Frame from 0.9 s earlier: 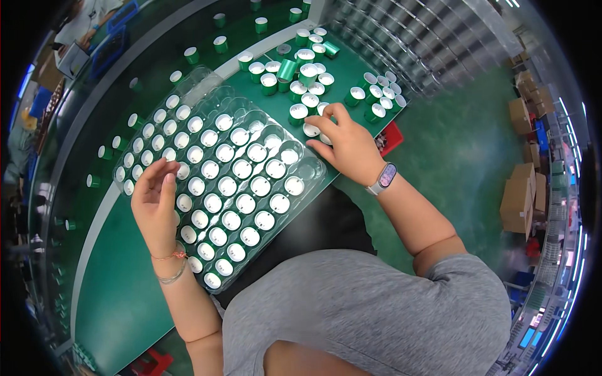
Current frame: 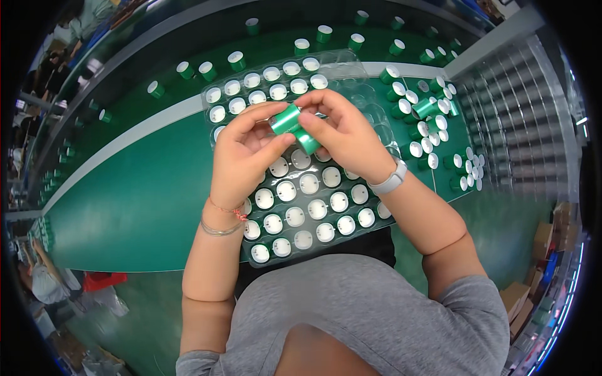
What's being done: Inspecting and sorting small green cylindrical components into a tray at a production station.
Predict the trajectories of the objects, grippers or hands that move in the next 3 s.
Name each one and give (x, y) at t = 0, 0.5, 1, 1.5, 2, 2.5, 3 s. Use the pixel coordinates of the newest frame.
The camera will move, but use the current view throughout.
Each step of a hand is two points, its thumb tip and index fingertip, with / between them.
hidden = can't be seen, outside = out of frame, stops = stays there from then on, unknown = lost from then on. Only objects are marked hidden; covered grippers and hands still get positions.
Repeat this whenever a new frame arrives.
green cylindrical capacitor: (306, 140) (315, 115) (312, 113) (318, 120) (316, 123) (312, 114) (315, 117)
left hand: (291, 141)/(286, 104) (291, 137)/(288, 104) (287, 136)/(280, 104) (292, 141)/(287, 109) (279, 127)/(282, 112) (285, 136)/(272, 94) (284, 137)/(273, 101)
right hand: (301, 115)/(296, 106) (321, 112)/(308, 101) (322, 116)/(308, 95) (327, 96)/(323, 119) (323, 99)/(320, 120) (318, 124)/(311, 100) (319, 133)/(315, 104)

